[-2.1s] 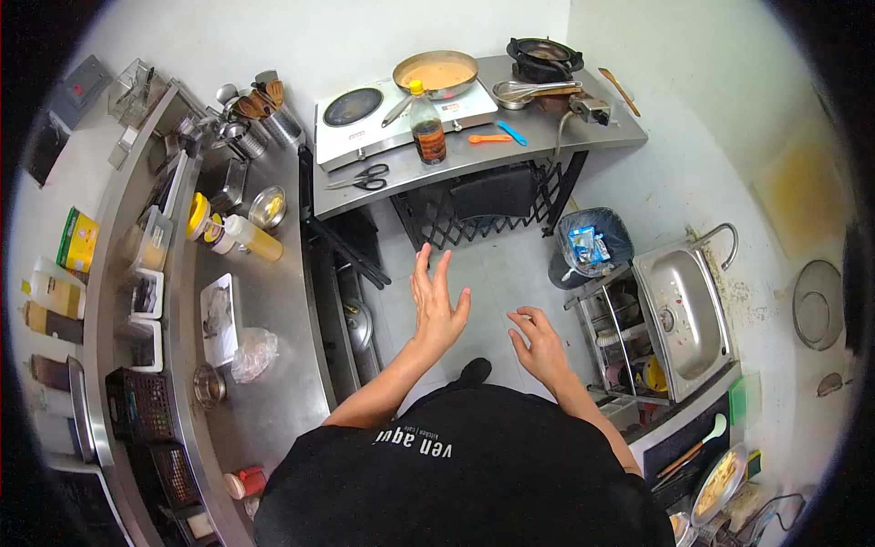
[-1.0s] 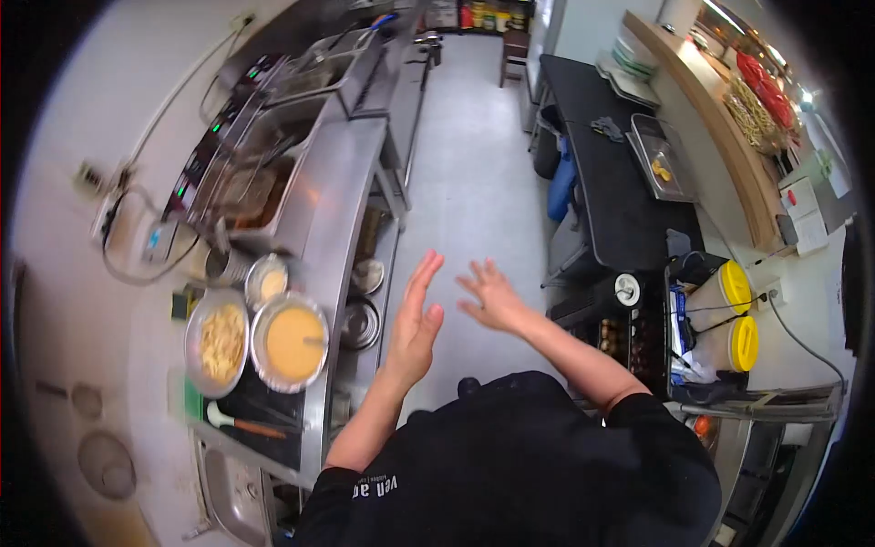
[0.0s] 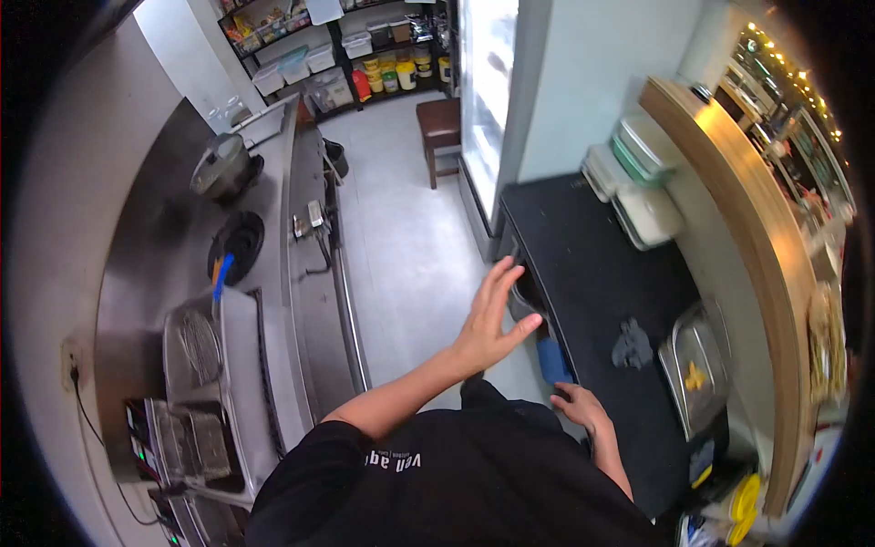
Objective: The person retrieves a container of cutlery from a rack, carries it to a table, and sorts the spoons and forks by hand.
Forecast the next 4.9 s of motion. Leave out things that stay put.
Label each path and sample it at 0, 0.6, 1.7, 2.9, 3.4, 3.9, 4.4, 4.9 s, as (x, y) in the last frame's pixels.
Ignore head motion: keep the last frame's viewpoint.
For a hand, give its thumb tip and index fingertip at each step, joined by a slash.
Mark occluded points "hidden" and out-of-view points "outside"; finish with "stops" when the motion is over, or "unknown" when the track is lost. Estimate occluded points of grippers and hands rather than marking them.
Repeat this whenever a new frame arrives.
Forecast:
left hand: (535, 318)/(519, 268) (295, 131)/(281, 133) (249, 71)/(255, 74) (143, 118)/(138, 124) (118, 134)/(116, 135) (98, 187)/(93, 192) (84, 210)/(79, 215) (78, 244)/(77, 248)
right hand: (554, 394)/(560, 380) (369, 118)/(367, 118) (256, 53)/(248, 55) (155, 114)/(154, 120) (111, 143)/(108, 152) (87, 168)/(86, 175) (74, 203)/(74, 207) (72, 241)/(72, 245)

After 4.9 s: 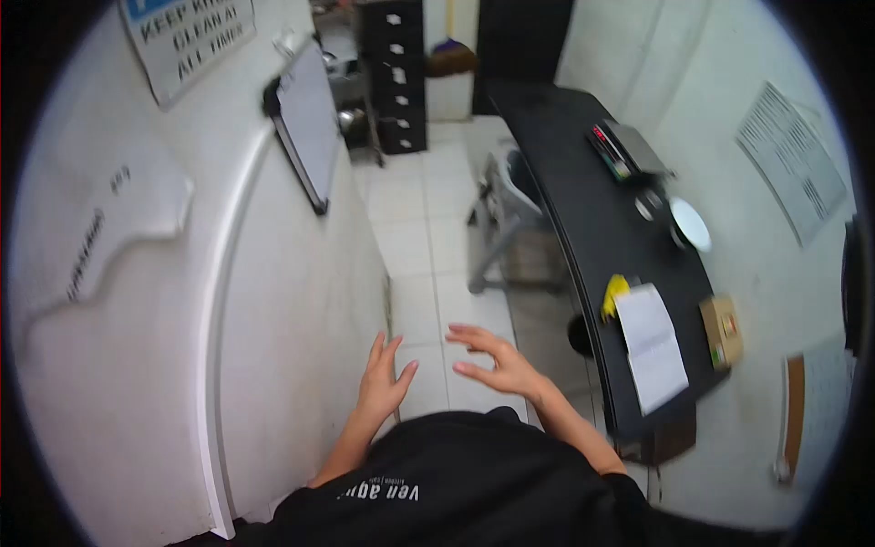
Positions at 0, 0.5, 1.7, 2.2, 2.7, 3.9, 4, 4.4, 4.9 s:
white and blue plastic cutlery tub: hidden (268, 71) (268, 71) (268, 71) (268, 71) (267, 78) (266, 79) (249, 84) (273, 81)
left hand: (417, 368)/(401, 337) (459, 201)/(445, 190) (350, 60)/(343, 58) (307, 68)/(299, 67) (279, 69)/(277, 69) (264, 68)/(265, 71) (260, 70)/(262, 72) (239, 81)/(239, 81) (261, 77)/(267, 75)
right hand: (459, 370)/(449, 341) (462, 165)/(441, 159) (351, 44)/(342, 45) (308, 53)/(298, 54) (280, 63)/(278, 67) (248, 68)/(253, 72) (251, 71)/(254, 73) (258, 76)/(260, 79) (271, 87)/(286, 75)

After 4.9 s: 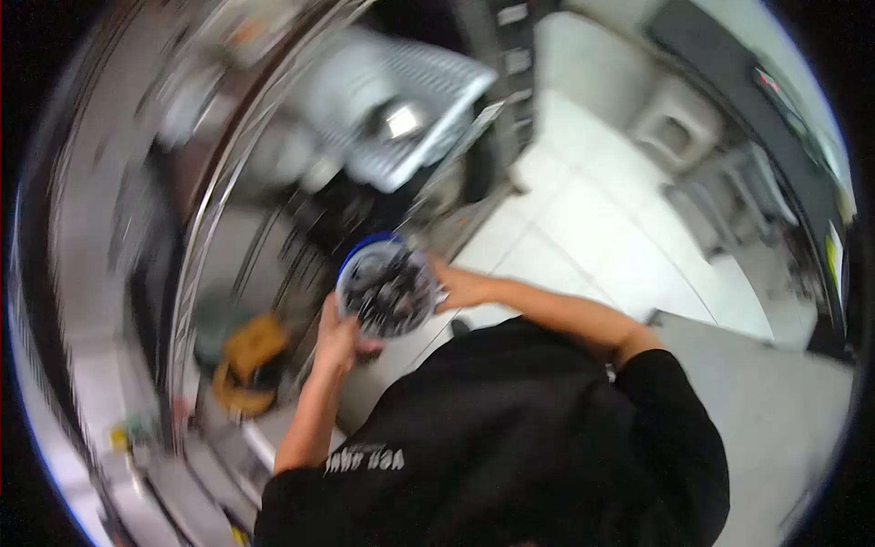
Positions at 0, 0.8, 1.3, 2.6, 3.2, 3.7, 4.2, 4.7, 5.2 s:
white and blue plastic cutlery tub: (387, 286) (710, 105) (755, 70) (766, 74) (766, 62) stops
left hand: (356, 319)/(351, 291) (677, 93)/(678, 85) (739, 53)/(737, 53) (766, 84)/(759, 74) (757, 71)/(754, 66) (768, 80)/(767, 80) (760, 92)/(758, 92) (761, 85)/(759, 86) (762, 93)/(759, 93)
right hand: (430, 315)/(412, 247) (708, 146)/(721, 123) (746, 93)/(746, 87) (768, 102)/(752, 97) (763, 100)/(751, 105) (777, 111)/(775, 117) stops

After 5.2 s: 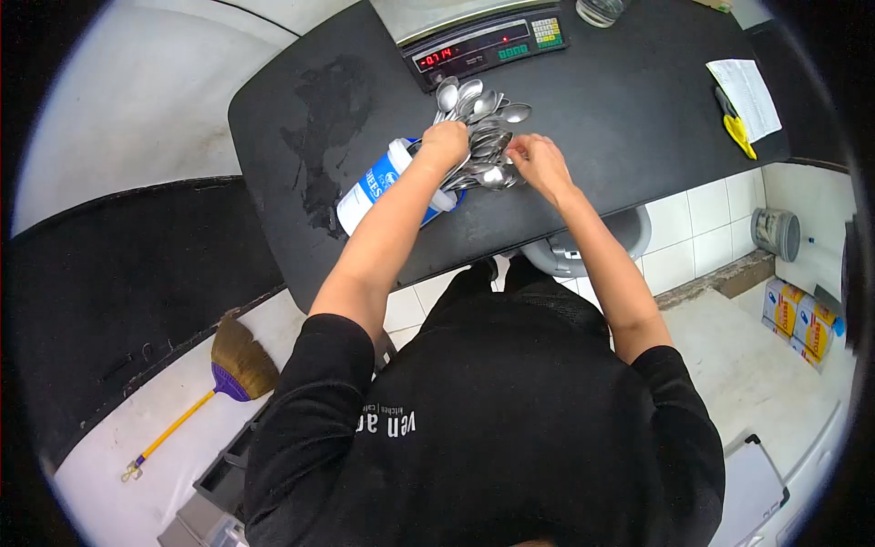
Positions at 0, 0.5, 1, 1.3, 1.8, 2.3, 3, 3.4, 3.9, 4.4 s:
bunch of metal spoons: hidden (452, 129) (386, 155) (390, 156) (367, 134) (446, 93) (430, 143) (516, 183) (439, 169) (432, 172)
metal spoon: (510, 115) (510, 115) (510, 115) (510, 115) (510, 115) (510, 115) (510, 115) (510, 115) (553, 100) (458, 156)
left hand: (458, 143)/(455, 141) (430, 140)/(427, 136) (423, 176)/(389, 183) (418, 174)/(395, 182) (377, 148)/(389, 143) (448, 113)/(453, 121) (444, 159)/(451, 151) (521, 194)/(527, 202) (446, 179)/(463, 180) (443, 183)/(452, 189)
right hand: (509, 153)/(512, 148) (514, 157)/(517, 147) (487, 180)/(479, 165) (475, 142)/(477, 138) (451, 71)/(450, 69) (497, 47)/(487, 48) (584, 98)/(582, 93) (532, 118)/(535, 123) (580, 84)/(580, 87) (480, 151)/(477, 151)

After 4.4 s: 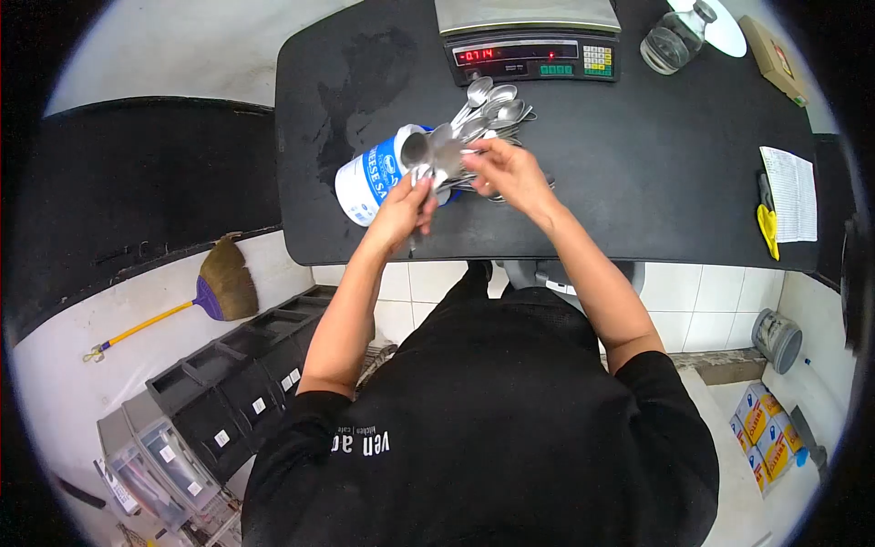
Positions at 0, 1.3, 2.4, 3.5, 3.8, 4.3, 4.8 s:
bunch of metal spoons: (422, 164) (382, 178) (425, 160) (376, 172) (380, 175) (383, 172) (462, 190)
left hand: (429, 178)/(438, 186) (395, 185)/(399, 196) (433, 172)/(438, 159) (385, 181)/(395, 187) (389, 184)/(398, 191) (392, 182)/(402, 191) (462, 206)/(464, 209)
right hand: (470, 157)/(470, 157) (477, 187)/(475, 169) (489, 147)/(485, 137) (513, 147)/(502, 139) (534, 140)/(525, 130) (537, 143)/(529, 137) (503, 158)/(498, 151)

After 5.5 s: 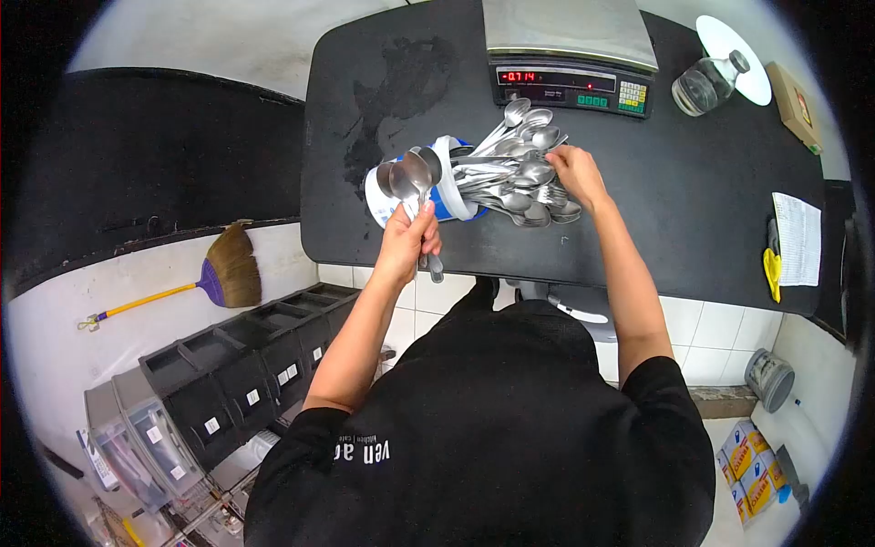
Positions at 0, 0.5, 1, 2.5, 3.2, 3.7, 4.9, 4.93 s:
bunch of metal spoons: (412, 187) (396, 196) (391, 198) (400, 203) (400, 207) (443, 155) (412, 189) (412, 189)
left hand: (430, 202)/(429, 211) (416, 211)/(416, 218) (409, 212)/(409, 222) (419, 219)/(422, 227) (418, 223)/(419, 234) (462, 174)/(464, 168) (425, 205)/(433, 211) (424, 204)/(432, 211)
right hand: (549, 157)/(550, 156) (520, 167)/(526, 170) (539, 165)/(541, 158) (533, 179)/(540, 178) (525, 138)/(527, 138) (574, 155)/(574, 149) (569, 193)/(567, 203) (572, 192)/(570, 203)

